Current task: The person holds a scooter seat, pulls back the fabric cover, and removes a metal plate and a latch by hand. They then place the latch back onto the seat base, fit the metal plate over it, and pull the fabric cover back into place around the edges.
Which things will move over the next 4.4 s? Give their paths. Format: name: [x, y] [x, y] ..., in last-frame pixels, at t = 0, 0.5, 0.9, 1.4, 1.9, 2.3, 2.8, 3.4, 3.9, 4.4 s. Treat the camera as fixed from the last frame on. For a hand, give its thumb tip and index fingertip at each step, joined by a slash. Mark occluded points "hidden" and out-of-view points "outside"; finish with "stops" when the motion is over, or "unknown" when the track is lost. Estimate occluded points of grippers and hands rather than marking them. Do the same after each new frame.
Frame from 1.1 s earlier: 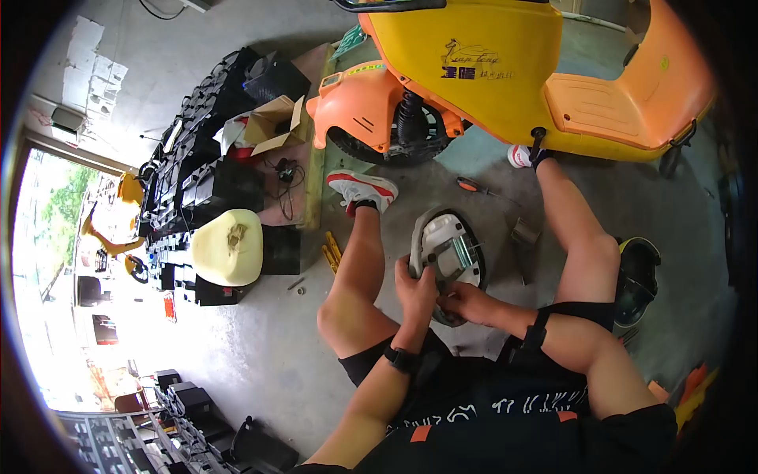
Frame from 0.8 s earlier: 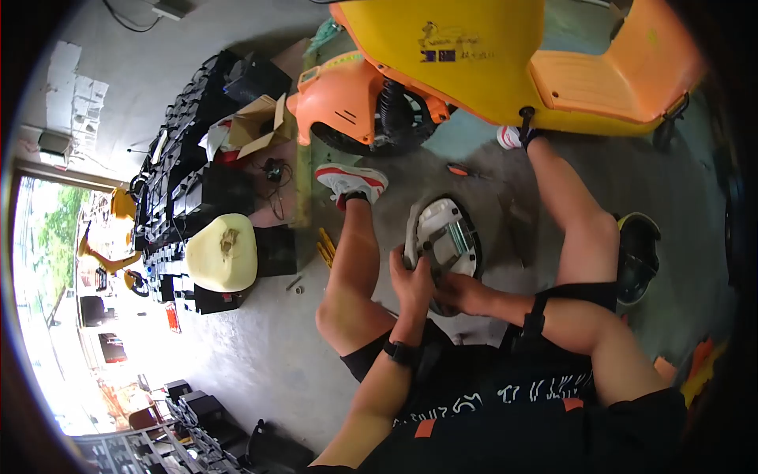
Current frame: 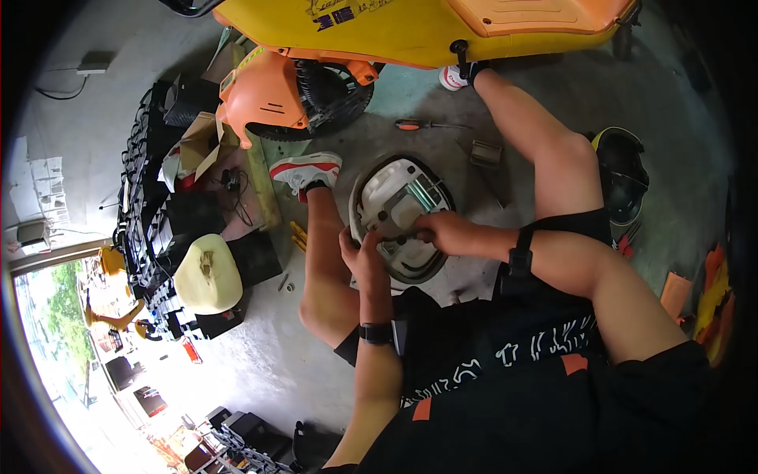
scooter seat with grey cover and white base: [400, 218] [413, 215] [418, 217] [417, 213] [418, 214] [416, 214] [417, 213] [412, 214] [411, 216] [406, 215]
left hand: [375, 233]/[360, 223] [392, 242]/[381, 216] [401, 246]/[392, 216] [392, 243]/[384, 215] [394, 246]/[386, 217] [398, 246]/[385, 220] [400, 239]/[382, 217] [395, 239]/[377, 229] [397, 234]/[376, 221] [400, 227]/[378, 212]
right hand: [416, 236]/[419, 233] [425, 209]/[432, 200] [426, 203]/[428, 188] [421, 204]/[427, 186] [419, 202]/[429, 184] [419, 207]/[423, 191] [421, 217]/[430, 217] [411, 254]/[426, 273] [412, 257]/[432, 272] [413, 239]/[424, 256]

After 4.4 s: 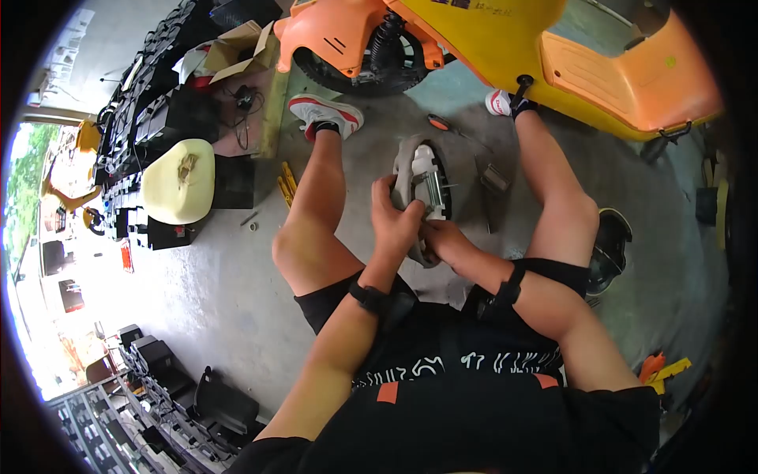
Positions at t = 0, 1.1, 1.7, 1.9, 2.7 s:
scooter seat with grey cover and white base: [422, 196] [405, 198] [410, 195] [414, 197] [399, 209]
dark metal socket wrench: hidden [428, 188] [427, 181] [440, 180] [483, 206]
left hand: [414, 203]/[398, 182] [393, 201]/[383, 182] [404, 201]/[401, 173] [401, 199]/[388, 171] [361, 207]/[346, 190]
right hand: [417, 221]/[420, 242] [416, 201]/[411, 198] [413, 196]/[409, 195] [431, 178]/[422, 188] [484, 175]/[479, 180]

